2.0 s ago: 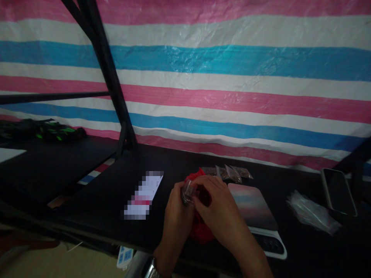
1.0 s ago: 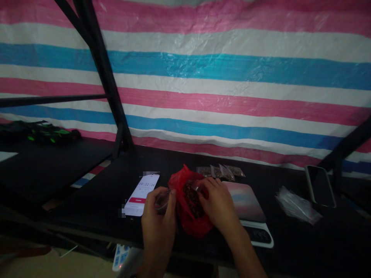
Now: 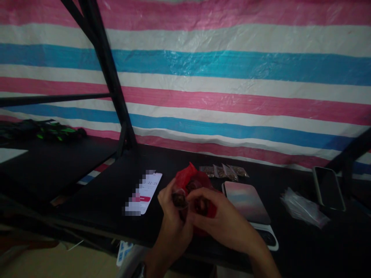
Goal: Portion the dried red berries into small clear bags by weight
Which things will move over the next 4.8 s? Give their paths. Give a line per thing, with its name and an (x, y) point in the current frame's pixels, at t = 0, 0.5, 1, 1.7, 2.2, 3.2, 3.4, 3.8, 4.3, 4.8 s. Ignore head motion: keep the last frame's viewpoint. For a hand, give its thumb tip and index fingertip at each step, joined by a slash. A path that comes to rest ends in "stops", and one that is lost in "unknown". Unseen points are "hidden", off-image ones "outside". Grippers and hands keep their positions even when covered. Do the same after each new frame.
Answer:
small clear zip bag of berries: (179, 201) (244, 191) (244, 202) (244, 202) (245, 200) (200, 197) (203, 199) (203, 198) (203, 194) (239, 197)
left hand: (187, 205)/(172, 181) (191, 211)/(198, 197) (199, 208)/(209, 199) (225, 244)/(244, 246) unknown
right hand: (188, 211)/(184, 202) (251, 176)/(249, 179) (264, 182)/(258, 182) (262, 186)/(255, 188) (252, 184)/(250, 188) (199, 179)/(192, 184) (200, 182)/(194, 184) (201, 184)/(195, 184) (205, 182)/(204, 176) (245, 182)/(244, 183)

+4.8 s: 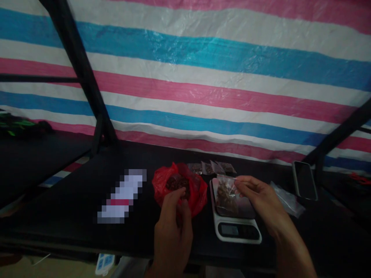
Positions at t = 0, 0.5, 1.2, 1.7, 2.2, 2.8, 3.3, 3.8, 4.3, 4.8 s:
small clear zip bag of berries: (227, 195) (228, 199) (228, 199) (228, 196) (203, 197) (194, 201) (186, 200) (191, 199) (204, 205) (251, 168)
left hand: (182, 201)/(185, 191) (197, 220)/(206, 214) (214, 237)/(229, 237) (208, 218)/(218, 215) (198, 187)/(200, 191) (188, 188)/(189, 189) (184, 189)/(188, 191) (187, 190)/(191, 190) (195, 194)/(203, 194) (180, 205)/(188, 189)
right hand: (233, 179)/(231, 180) (251, 181)/(245, 181) (243, 182)/(237, 184) (238, 184)/(235, 186) (212, 187)/(214, 177) (197, 189)/(200, 180) (188, 190)/(189, 178) (191, 189)/(195, 176) (203, 191)/(208, 178) (249, 162)/(254, 165)

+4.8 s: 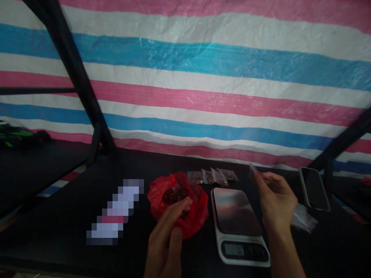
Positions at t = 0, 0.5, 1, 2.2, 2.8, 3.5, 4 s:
small clear zip bag of berries: (255, 176) (238, 180) stops
small clear zip bag: hidden hidden (294, 193) (187, 235) (162, 221) (161, 219) (150, 215)
small clear scoop cup: hidden hidden hidden hidden (180, 196) (179, 197) (174, 201)
left hand: (177, 225)/(187, 204) (166, 219)/(181, 210) (180, 223)/(192, 220) (194, 237)/(178, 205) (170, 222)/(168, 207) (171, 210)/(169, 206) (159, 208)/(154, 202)
right hand: (252, 171)/(258, 173) (281, 192)/(280, 188) (295, 196)/(296, 193) (180, 220)/(183, 196) (178, 190)/(177, 188) (178, 202)/(175, 198) (174, 201)/(174, 200)

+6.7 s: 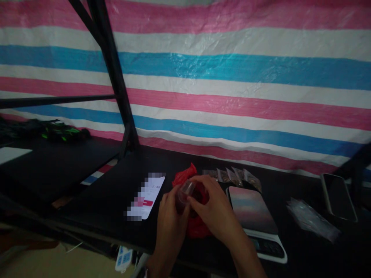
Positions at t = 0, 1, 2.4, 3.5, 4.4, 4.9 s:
small clear zip bag: (181, 202) hidden hidden (184, 207) (195, 226) (189, 231)
small clear scoop cup: (187, 189) (199, 195) (189, 196) (193, 192) (203, 198) (214, 193)
red plastic bag of dried berries: (193, 201) (193, 201) (193, 201) (193, 201) (193, 201) (196, 194)
right hand: (192, 198)/(188, 184) (205, 200)/(197, 195) (187, 199)/(185, 197) (196, 198)/(190, 187) (206, 201)/(198, 194) (216, 195)/(210, 189)

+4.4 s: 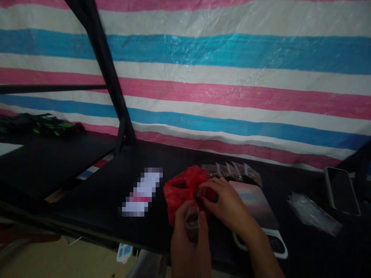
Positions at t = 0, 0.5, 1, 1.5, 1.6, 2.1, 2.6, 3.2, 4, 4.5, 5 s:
small clear zip bag: (192, 222) (186, 227) (176, 219) (172, 239) (197, 239) (180, 222) (165, 213) (183, 211) (164, 216) (175, 208) (156, 207)
small clear scoop cup: (201, 193) (213, 188) (203, 192) (201, 193) (200, 194) (198, 199) (198, 201) (193, 196) (202, 199) (203, 196) (203, 193)
red plastic bag of dried berries: (187, 195) (194, 190) (191, 191) (191, 191) (191, 190) (190, 190) (190, 193) (188, 189) (186, 193) (184, 190) (186, 193)
left hand: (199, 209)/(193, 203) (195, 209)/(185, 205) (187, 204)/(178, 202) (184, 218)/(174, 213) (198, 224)/(194, 215) (189, 208)/(182, 204) (176, 200)/(170, 198) (192, 203)/(185, 196) (175, 201)/(165, 199) (187, 199)/(176, 197) (170, 202)/(159, 197)
right hand: (205, 196)/(196, 190) (215, 190)/(208, 184) (202, 196)/(197, 190) (202, 198)/(198, 191) (203, 198)/(198, 191) (199, 203)/(194, 198) (191, 208)/(188, 203) (199, 203)/(194, 192) (205, 203)/(198, 195) (192, 201)/(182, 192) (202, 197)/(197, 189)

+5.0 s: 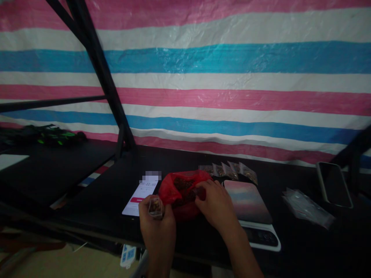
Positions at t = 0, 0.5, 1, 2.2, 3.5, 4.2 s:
small clear zip bag: (155, 208) (153, 208) (156, 204) (177, 203) (174, 201) (200, 212)
small clear scoop cup: (200, 193) (190, 189) (199, 186) (192, 189) (181, 183) hidden
left hand: (168, 203)/(157, 199) (165, 197)/(157, 196) (172, 200)/(165, 193) (190, 198)/(179, 192) (183, 197)/(174, 189) (208, 204)/(203, 197)
right hand: (199, 196)/(194, 189) (191, 189)/(188, 182) (199, 188)/(197, 181) (196, 187)/(191, 184) (186, 189)/(180, 176) unknown

